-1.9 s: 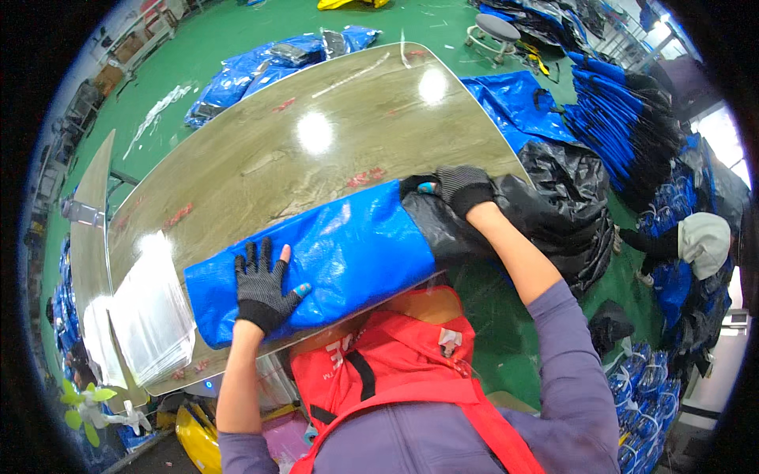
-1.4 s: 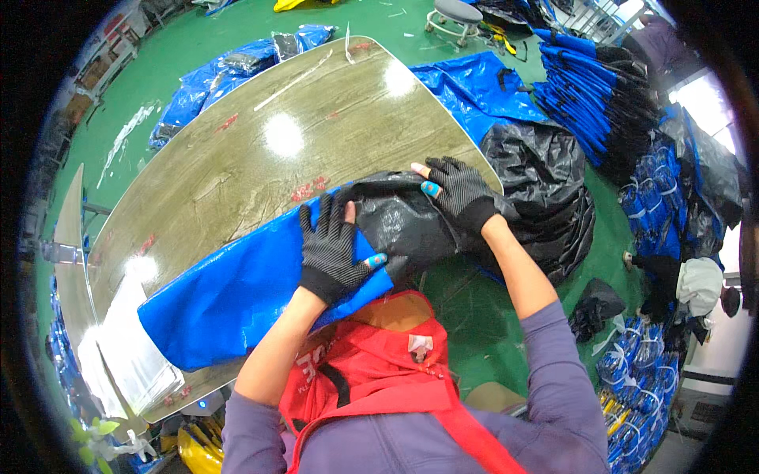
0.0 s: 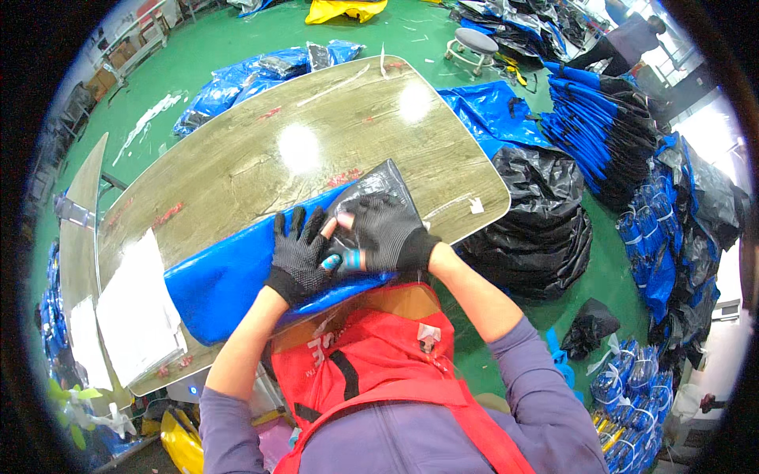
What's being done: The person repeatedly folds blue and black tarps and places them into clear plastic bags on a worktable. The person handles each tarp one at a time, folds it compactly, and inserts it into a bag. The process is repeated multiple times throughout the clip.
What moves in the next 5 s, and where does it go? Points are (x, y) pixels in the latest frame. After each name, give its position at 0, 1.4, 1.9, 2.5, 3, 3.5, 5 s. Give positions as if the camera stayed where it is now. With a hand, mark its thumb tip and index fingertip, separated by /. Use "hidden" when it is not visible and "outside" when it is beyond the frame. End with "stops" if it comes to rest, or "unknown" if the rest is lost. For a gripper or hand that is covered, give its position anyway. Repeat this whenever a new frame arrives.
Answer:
blue and black tarp: (291, 258) (294, 281) (337, 235) (348, 233) (356, 259) (346, 229) (303, 352)
left hand: (339, 259)/(332, 219) (225, 370)/(236, 344) (372, 247)/(355, 191) (386, 230)/(364, 170) (350, 209)/(361, 189) (258, 270)/(254, 265) (257, 326)/(256, 319)
right hand: (352, 265)/(342, 218) (303, 299)/(285, 270) (313, 274)/(290, 260) (388, 300)/(386, 291) (405, 285)/(386, 246) (390, 220)/(383, 203) (319, 273)/(326, 265)

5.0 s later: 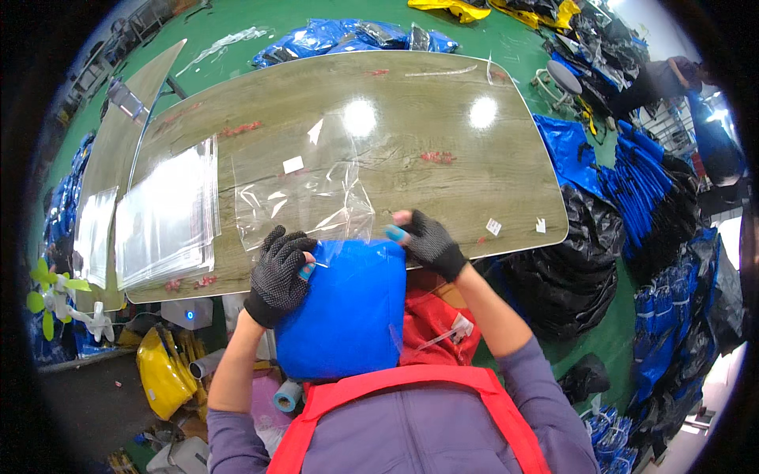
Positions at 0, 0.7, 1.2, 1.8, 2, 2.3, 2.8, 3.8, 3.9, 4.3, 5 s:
blue and black tarp: (344, 308) (350, 309) (344, 317) (394, 312) (393, 309) (392, 313) (385, 306) (395, 316) (392, 313) (385, 316) (383, 318)
clear plastic bag: (302, 196) (339, 186) (346, 208) (399, 214) (392, 215) (391, 225) (385, 279) (390, 263) (387, 268) (386, 291) (381, 306)
left hand: (307, 267)/(309, 259) (295, 260)/(283, 242) (296, 285)/(299, 278) (327, 299)/(331, 285) (324, 300)/(325, 295) (323, 314)/(335, 309) (347, 347)/(325, 330) (346, 323)/(339, 295) (349, 327)/(344, 302) (341, 317)/(338, 295) (341, 318)/(335, 299)
right hand: (387, 235)/(391, 231) (405, 258)/(401, 251) (425, 280)/(424, 269) (439, 288)/(429, 288) (437, 313)/(429, 300) (436, 315)/(434, 317) (421, 355)/(417, 329) (422, 328)/(414, 302) (423, 327)/(416, 301) (429, 310)/(422, 284) (431, 300)/(418, 284)

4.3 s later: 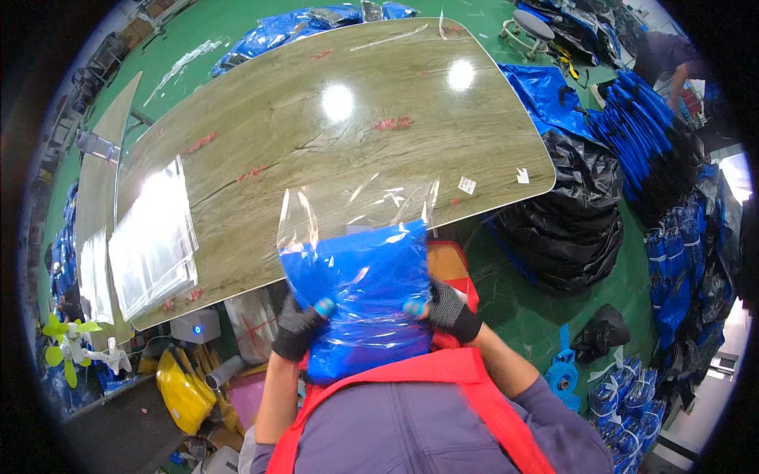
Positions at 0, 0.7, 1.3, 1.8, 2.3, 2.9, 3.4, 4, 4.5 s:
blue and black tarp: (364, 299) (363, 301) (386, 308) (346, 250) (345, 273) (347, 277) (351, 290) (370, 281) (359, 260)
clear plastic bag: (361, 273) (360, 289) (392, 317) (350, 263) (347, 281) (347, 277) (351, 290) (370, 281) (359, 260)
left hand: (319, 307)/(318, 285) (322, 308)/(318, 288) (323, 314)/(326, 284) (290, 242)/(274, 206) (307, 244)/(295, 223) (280, 243)/(275, 244) (280, 211)/(283, 202) (330, 248)/(329, 232) (296, 178)/(309, 149)
right hand: (404, 286)/(399, 260) (405, 276)/(395, 260) (403, 242)/(390, 218) (381, 237)/(375, 187) (372, 253)/(349, 196) (400, 211)/(400, 207) (350, 236)/(329, 200) (384, 223)/(357, 194) (408, 168)/(379, 169)

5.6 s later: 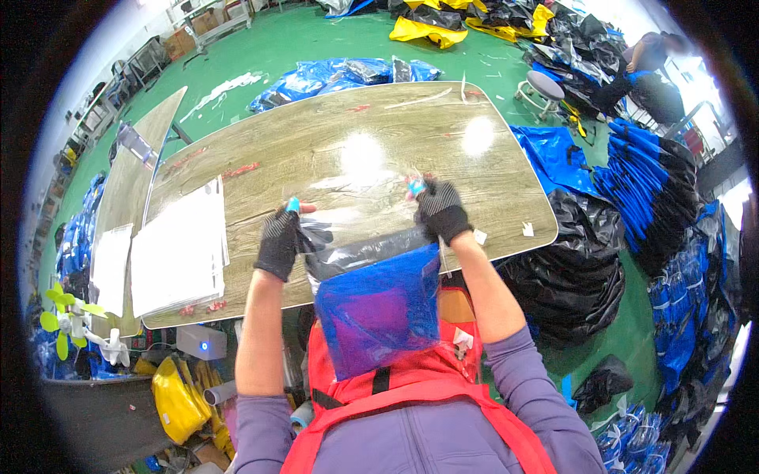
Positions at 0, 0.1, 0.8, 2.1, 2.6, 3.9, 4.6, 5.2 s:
blue and black tarp: (376, 306) (375, 302) (372, 300) (334, 153) hidden hidden hidden hidden
clear plastic bag: (372, 287) (372, 286) (369, 287) (332, 152) hidden hidden hidden hidden
blue and black tarp: (572, 201) (572, 201) (572, 201) (572, 201) (592, 184) (376, 247) (379, 215) (363, 197)
left hand: (290, 191)/(312, 199) (290, 198)/(311, 202) (286, 201)/(300, 206) (281, 182)/(271, 169) (464, 311)/(471, 297) (208, 323)/(198, 304) (466, 339)/(485, 304) (384, 283)/(392, 264)
right hand: (409, 179)/(421, 177) (411, 179)/(421, 182) (477, 134)/(472, 139) (523, 263)/(514, 257) (596, 169)/(595, 164) (496, 160)/(499, 167) (392, 108)/(399, 75) (368, 98)/(363, 86)

